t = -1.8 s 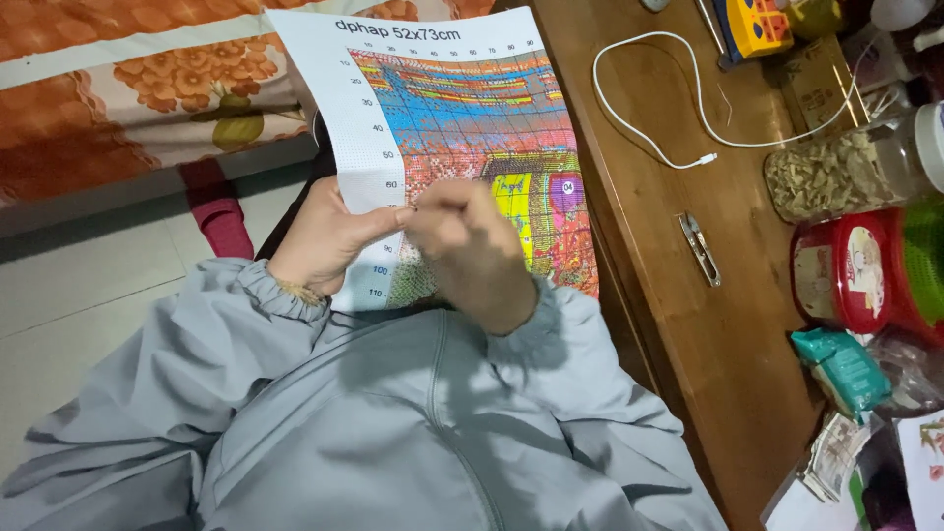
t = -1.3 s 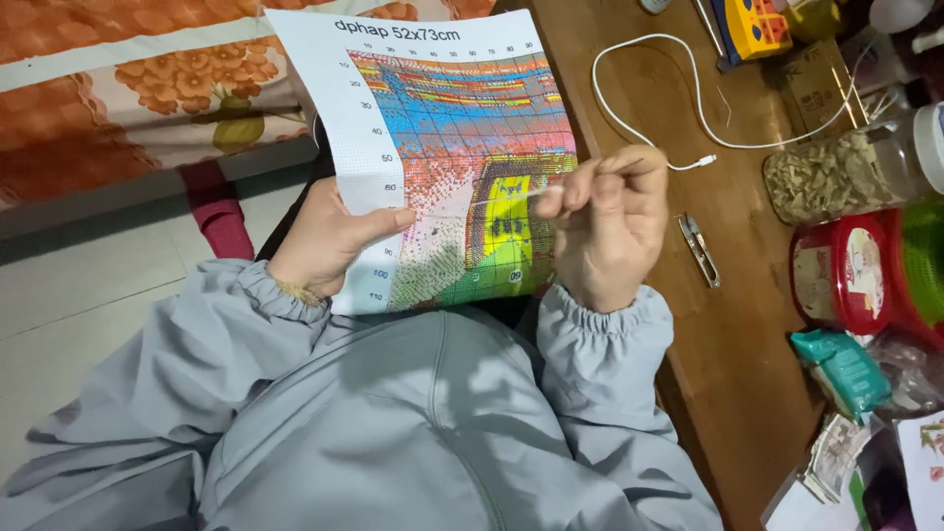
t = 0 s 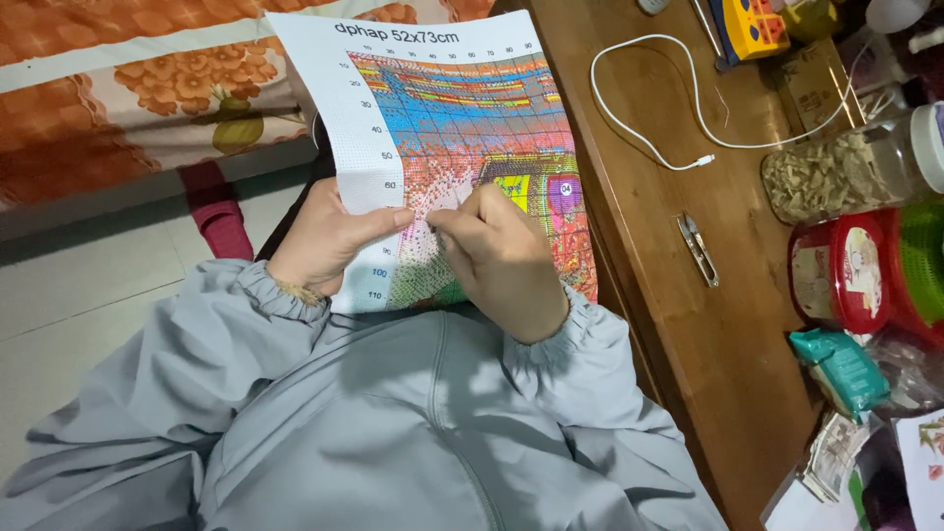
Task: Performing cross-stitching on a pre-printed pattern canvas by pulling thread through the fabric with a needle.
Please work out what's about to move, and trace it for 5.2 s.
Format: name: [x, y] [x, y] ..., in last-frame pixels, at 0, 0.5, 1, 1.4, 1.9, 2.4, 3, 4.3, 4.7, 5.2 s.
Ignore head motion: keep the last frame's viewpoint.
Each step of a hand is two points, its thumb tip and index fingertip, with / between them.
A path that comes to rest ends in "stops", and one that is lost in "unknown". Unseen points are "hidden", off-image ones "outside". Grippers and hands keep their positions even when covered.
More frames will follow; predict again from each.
needle with pale thread: [425, 218] [427, 219] [421, 217] [402, 228] [493, 259] [484, 288] [429, 214] [425, 218] [424, 220] [410, 224]
left hand: [426, 214]/[411, 195] [417, 216]/[406, 197] [423, 219]/[414, 192] [423, 221]/[416, 193] [421, 209]/[408, 189] [422, 215]/[407, 189] [403, 205]/[396, 193] [416, 216]/[405, 200] [422, 214]/[412, 193] [425, 221]/[413, 196]
right hand: [450, 224]/[431, 216] [451, 216]/[434, 214] [436, 214]/[431, 208] [412, 221]/[402, 226] [515, 262]/[508, 261] [520, 280]/[507, 290] [450, 213]/[433, 209] [449, 216]/[435, 214] [445, 220]/[433, 215] [425, 214]/[412, 212]

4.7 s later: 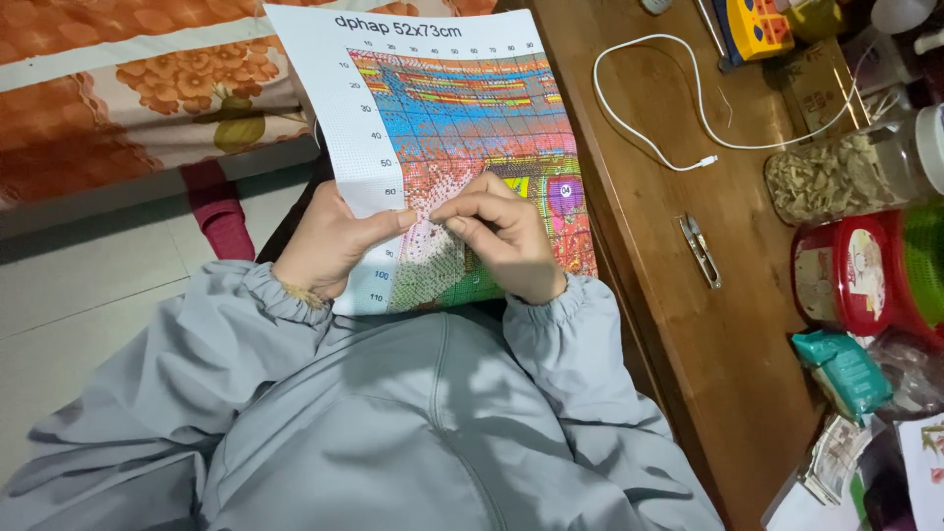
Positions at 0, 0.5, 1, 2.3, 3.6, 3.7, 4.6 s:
needle with pale thread: [426, 220] [412, 224] [484, 214] [445, 226] [429, 216] [433, 217] [417, 213]
left hand: [424, 214]/[414, 193] [427, 221]/[415, 196] [411, 202]/[403, 193] [406, 201]/[400, 193] [414, 211]/[403, 196] stops
right hand: [447, 220]/[435, 215] [427, 214]/[414, 212] [516, 210]/[514, 205] [467, 226]/[457, 221] [454, 219]/[434, 214] [449, 216]/[437, 212] [423, 213]/[415, 207]

